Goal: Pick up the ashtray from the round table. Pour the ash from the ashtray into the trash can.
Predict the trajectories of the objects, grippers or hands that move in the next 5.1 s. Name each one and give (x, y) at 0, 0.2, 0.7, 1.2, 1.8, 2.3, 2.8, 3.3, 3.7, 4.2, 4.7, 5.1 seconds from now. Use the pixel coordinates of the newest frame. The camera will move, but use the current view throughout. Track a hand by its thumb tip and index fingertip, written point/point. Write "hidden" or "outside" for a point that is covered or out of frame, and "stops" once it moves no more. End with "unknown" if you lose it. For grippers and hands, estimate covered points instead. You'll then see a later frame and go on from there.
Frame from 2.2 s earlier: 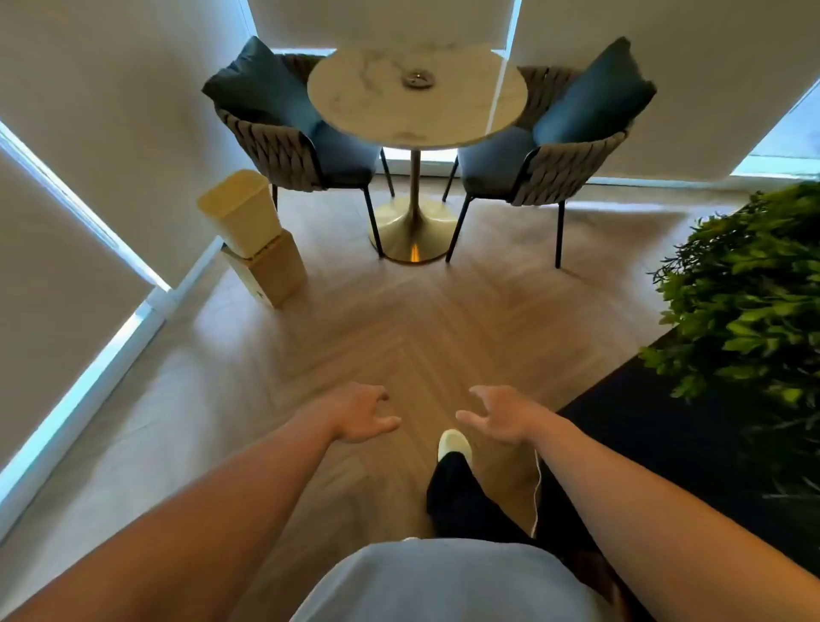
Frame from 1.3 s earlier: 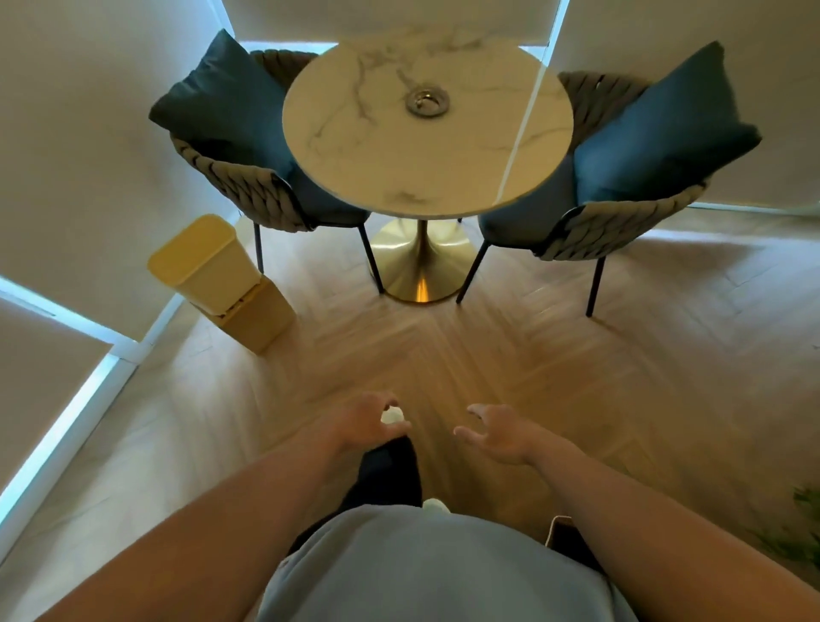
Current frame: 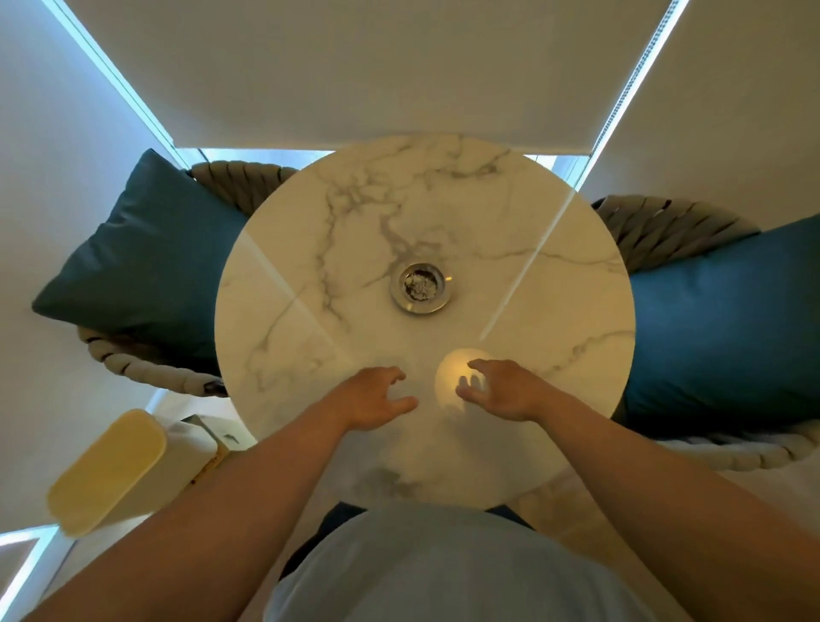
round metal ashtray: (422, 286) (422, 286) (418, 283) (422, 288) (418, 274) (407, 264) (382, 288) (333, 350) (287, 430) (73, 555) outside outside
left hand: (417, 400)/(402, 376) (403, 356)/(392, 333) (408, 307)/(399, 259) (416, 312)/(405, 257) (411, 301)/(399, 245) (396, 301)/(388, 226) (362, 331)/(363, 236) (296, 399)/(311, 293) (264, 505)/(228, 402) outside/(57, 611) outside outside
right hand: (456, 388)/(471, 362) (443, 348)/(463, 332) (418, 314)/(449, 267) (417, 318)/(446, 262) (410, 302)/(438, 250) (400, 300)/(421, 231) (418, 266)/(404, 261) (368, 341)/(366, 347) (314, 415)/(313, 422) (66, 535)/(80, 536) outside outside

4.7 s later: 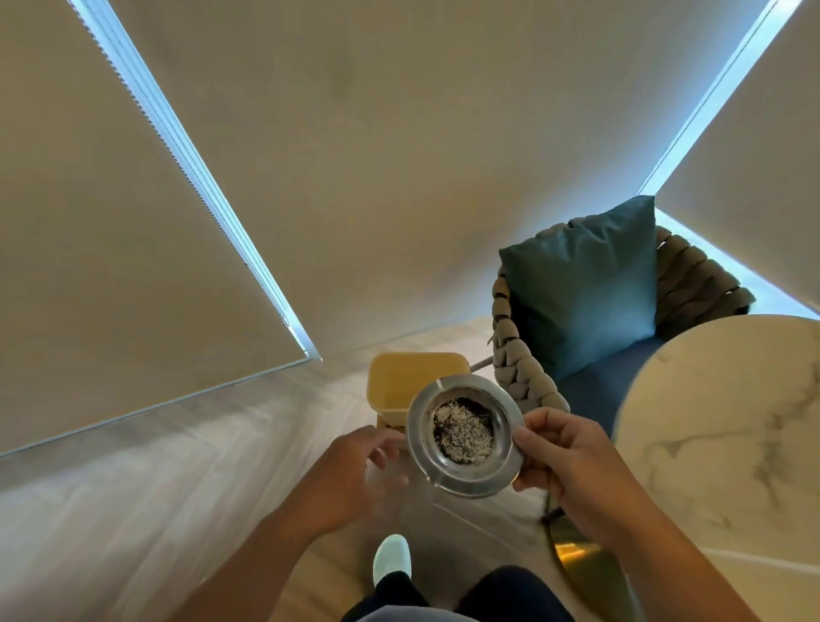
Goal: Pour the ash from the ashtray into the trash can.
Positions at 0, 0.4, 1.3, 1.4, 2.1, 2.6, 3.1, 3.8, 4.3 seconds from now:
round metal ashtray: (465, 435) (466, 407) (426, 392) (423, 385) (415, 371) (419, 377) (424, 385) (422, 379) (422, 378)
left hand: (410, 478)/(410, 442) (426, 439)/(415, 397) (400, 409)/(382, 350) (397, 410)/(380, 350) (392, 414)/(379, 352) (393, 415)/(379, 353) (393, 415)/(379, 353) (417, 405)/(414, 355) (421, 405)/(417, 357)
right hand: (516, 435)/(504, 438) (508, 403)/(497, 407) (449, 393)/(447, 396) (445, 388)/(444, 389) (435, 383)/(434, 382) (441, 391)/(438, 390) (448, 405)/(441, 397) (442, 380)/(443, 382) (421, 404)/(432, 353)

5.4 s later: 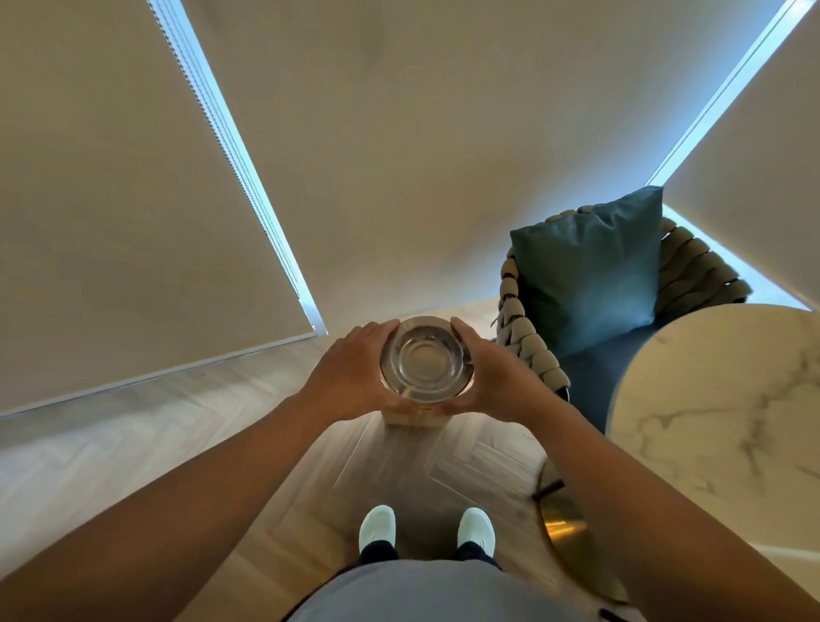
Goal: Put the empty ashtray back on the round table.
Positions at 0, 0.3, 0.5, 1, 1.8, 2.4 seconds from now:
round metal ashtray: (427, 359) (430, 372) (452, 389) (684, 562) outside outside
left hand: (427, 410)/(408, 327) (428, 429)/(408, 327) (445, 446)/(436, 342) outside/(674, 490) outside outside
right hand: (426, 411)/(445, 323) (429, 434)/(454, 328) (442, 449)/(480, 343) outside/(759, 533) outside outside

